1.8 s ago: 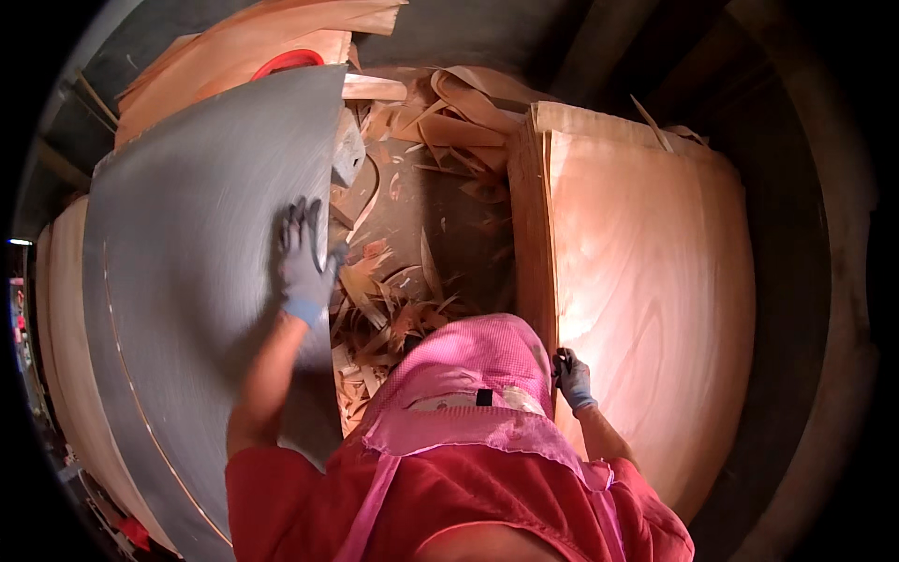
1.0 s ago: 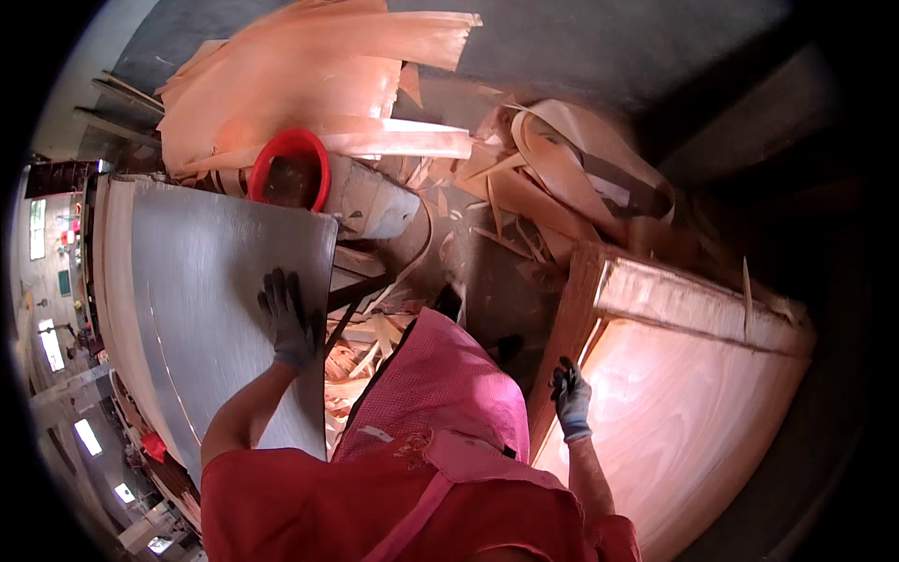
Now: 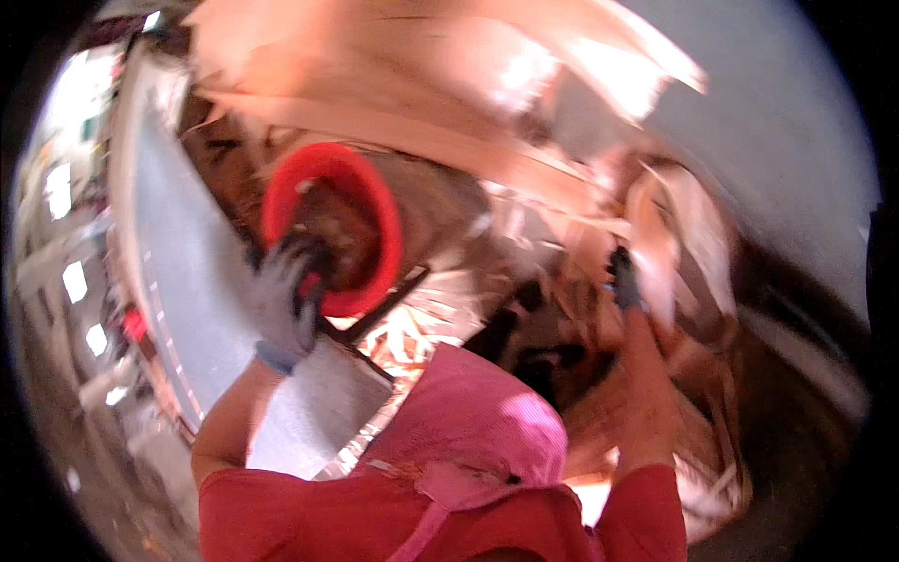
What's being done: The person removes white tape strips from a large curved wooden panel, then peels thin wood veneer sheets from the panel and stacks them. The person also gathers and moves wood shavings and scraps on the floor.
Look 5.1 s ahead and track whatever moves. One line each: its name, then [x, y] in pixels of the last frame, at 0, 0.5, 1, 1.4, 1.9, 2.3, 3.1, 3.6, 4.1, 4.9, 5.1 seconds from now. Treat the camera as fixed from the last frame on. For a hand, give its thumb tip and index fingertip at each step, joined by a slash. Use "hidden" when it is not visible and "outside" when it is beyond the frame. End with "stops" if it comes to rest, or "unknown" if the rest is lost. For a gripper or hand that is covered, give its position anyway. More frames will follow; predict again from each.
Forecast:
wide curled veneer sheet: [694, 229] [694, 229] [694, 229] [694, 229] [694, 229] [694, 229] [694, 229] [694, 229] [694, 229] [720, 244] [765, 276]
small dark hand knife: [620, 263] [589, 222] [579, 209] [671, 142] [577, 109] [665, 261] [646, 502] [646, 485] [643, 491] [645, 489] [650, 481]
long narrow veneer strip: [428, 145] [385, 145] [397, 135] [385, 132] [385, 132] [385, 132] hidden hidden hidden hidden hidden
left hand: [312, 286]/[309, 253] [334, 301]/[323, 267] [337, 294]/[325, 260] [337, 295]/[322, 258] [338, 296]/[325, 262] [323, 290]/[320, 259] [573, 276]/[586, 245] [614, 271]/[619, 254] [655, 247]/[661, 232] [676, 258]/[698, 231] [707, 288]/[733, 256]
right hand: [622, 250]/[615, 245] [587, 213]/[585, 209] [576, 204]/[581, 187] [671, 129]/[664, 126] [568, 109]/[575, 97] [662, 259]/[667, 244] [650, 493]/[658, 498] [649, 481]/[653, 486] [644, 484]/[650, 492] [645, 483]/[651, 490] [649, 476]/[657, 485]

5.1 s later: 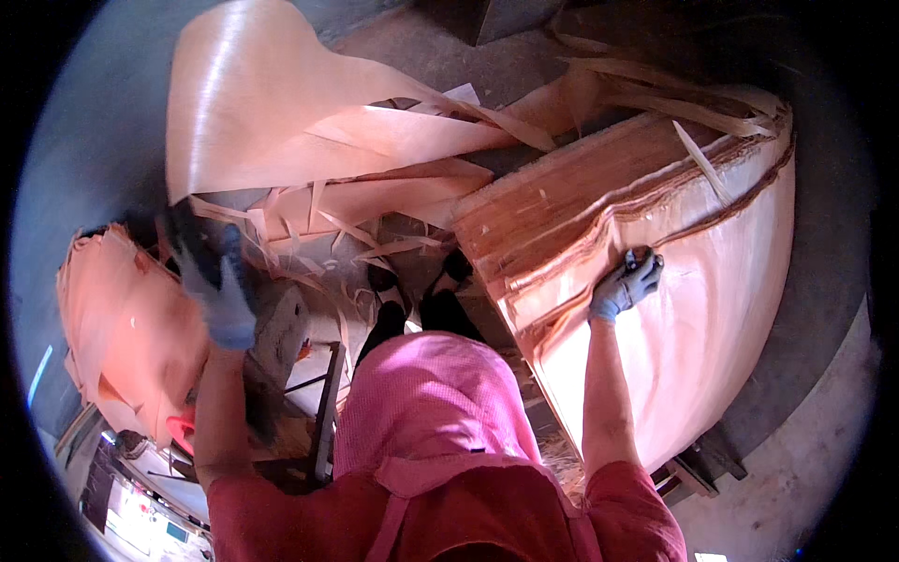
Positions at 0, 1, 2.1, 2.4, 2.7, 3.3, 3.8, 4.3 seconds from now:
wide curled veneer sheet: [260, 98] [57, 315] [120, 351] [140, 385] [146, 336] [159, 284] [163, 256] [163, 256]
small dark hand knife: [639, 259] [227, 298] [122, 330] [233, 225] [510, 354] [471, 331] [448, 314] [470, 376]
right hand: [631, 257]/[652, 252] [202, 320]/[196, 277] [140, 353]/[93, 297] [239, 242]/[217, 206] [497, 365]/[505, 346] [466, 348]/[465, 318] [447, 329]/[441, 300] [468, 380]/[463, 362]

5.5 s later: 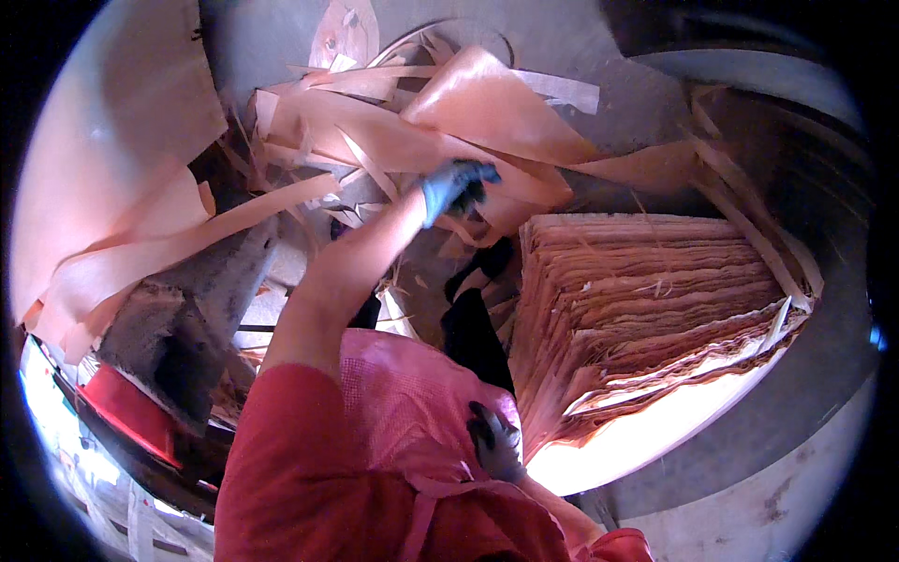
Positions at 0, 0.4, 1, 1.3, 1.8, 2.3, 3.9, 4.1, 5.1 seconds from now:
tapered veneer sheet with narrow tail: [492, 110] [489, 104] [587, 10] hidden hidden [66, 125] [134, 117] stops
small dark hand knife: [480, 424] [481, 424] [483, 395] [493, 368] hidden [58, 128] hidden [43, 256] [512, 345]
left hand: [488, 171]/[493, 181] [407, 116]/[415, 123] unknown
right hand: [481, 429]/[474, 407] [481, 429]/[474, 408] [478, 399]/[481, 382] [484, 372]/[490, 351] unknown

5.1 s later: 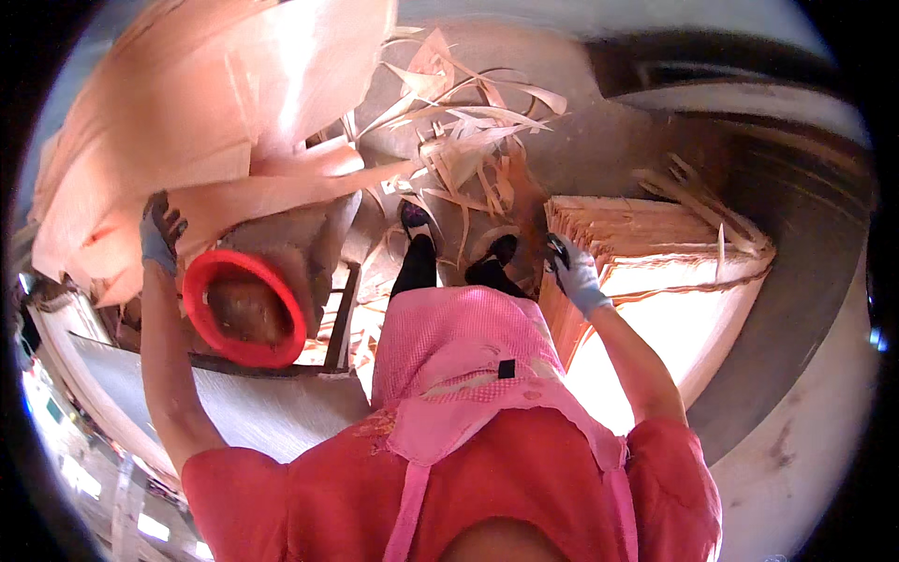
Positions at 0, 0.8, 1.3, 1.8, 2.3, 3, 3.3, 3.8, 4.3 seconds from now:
bunch of thin veneer strips and scraps: [705, 204] [705, 204] [705, 204] [685, 232] [715, 188] [701, 223] [709, 211] [694, 181] [701, 192]
small dark hand knife: [558, 253] [655, 323] [618, 315] [607, 310] [607, 313] [707, 292] [705, 284] [702, 293] [742, 274]
left hand: [153, 196]/[161, 191] [474, 151]/[484, 138] [675, 221]/[694, 199] [704, 210]/[702, 210] [717, 103]/[721, 98] [738, 257]/[740, 257] [749, 250]/[751, 240] [735, 219]/[729, 211] [736, 215]/[731, 211]
right hand: [551, 260]/[554, 239] [654, 319]/[653, 313] [621, 312]/[624, 304] [610, 309]/[611, 304] [613, 310]/[611, 307] [709, 292]/[706, 290] [705, 282]/[705, 282] [703, 291]/[702, 289] [742, 274]/[741, 273]

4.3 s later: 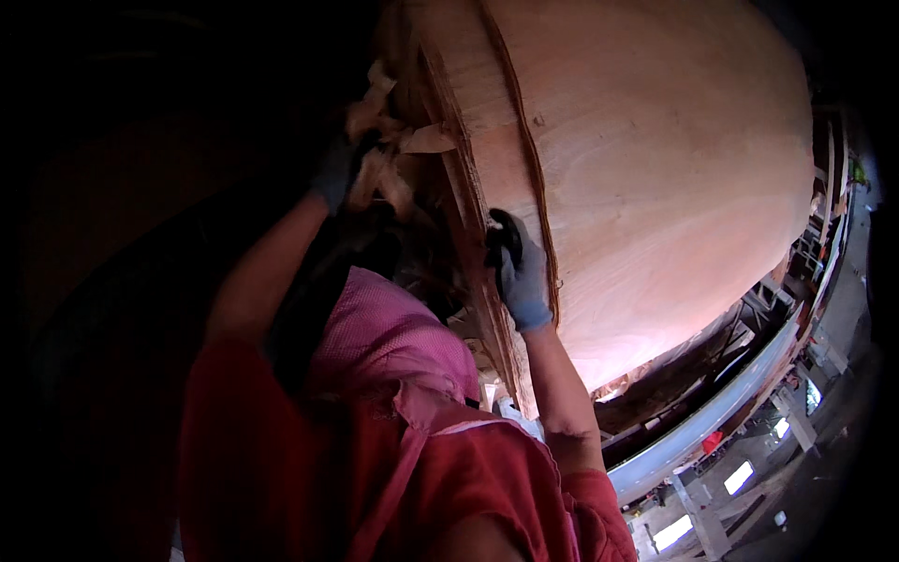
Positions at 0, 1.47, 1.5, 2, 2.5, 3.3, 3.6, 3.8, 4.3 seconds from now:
bunch of thin veneer strips and scraps: [379, 148] [291, 102] [298, 108] [334, 199] [331, 214] [337, 234] [336, 235] [335, 228] [332, 208]
small dark hand knife: [501, 239] [495, 180] [501, 182] [500, 265] [514, 251] outside outside outside [456, 133]
left hand: [380, 162]/[375, 140] [279, 99]/[284, 104] [283, 106]/[286, 110] [322, 193]/[324, 192] [318, 216]/[321, 213] [332, 254]/[332, 248] [332, 250]/[335, 245] [330, 249]/[330, 247] [315, 226]/[314, 224]
right hand: [502, 239]/[499, 214] [497, 179]/[492, 163] [500, 181]/[494, 164] [498, 256]/[496, 242] [514, 246]/[508, 223] outside outside outside [451, 137]/[446, 108]

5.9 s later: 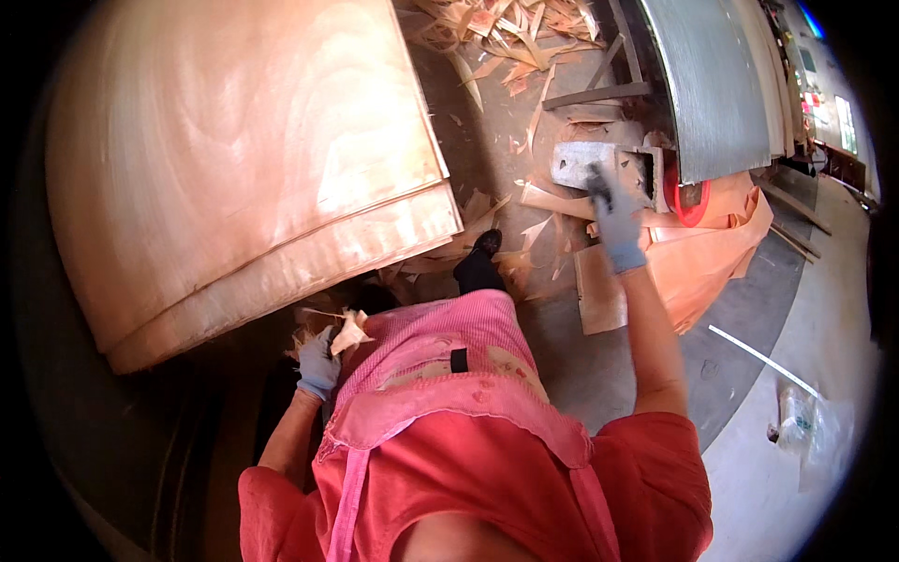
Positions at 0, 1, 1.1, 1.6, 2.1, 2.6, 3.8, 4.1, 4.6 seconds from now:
bunch of thin veneer strips and scraps: [341, 332] [646, 35] [641, 9] outside outside outside stops
small dark hand knife: [598, 184] [664, 84] [665, 88] [669, 101] [679, 4] outside stops
left hand: [338, 345]/[339, 333] outside unknown
right hand: [596, 192]/[592, 163] [666, 92]/[672, 71] [668, 94]/[672, 74] [672, 101]/[673, 82] [673, 0]/outside outside outside stops

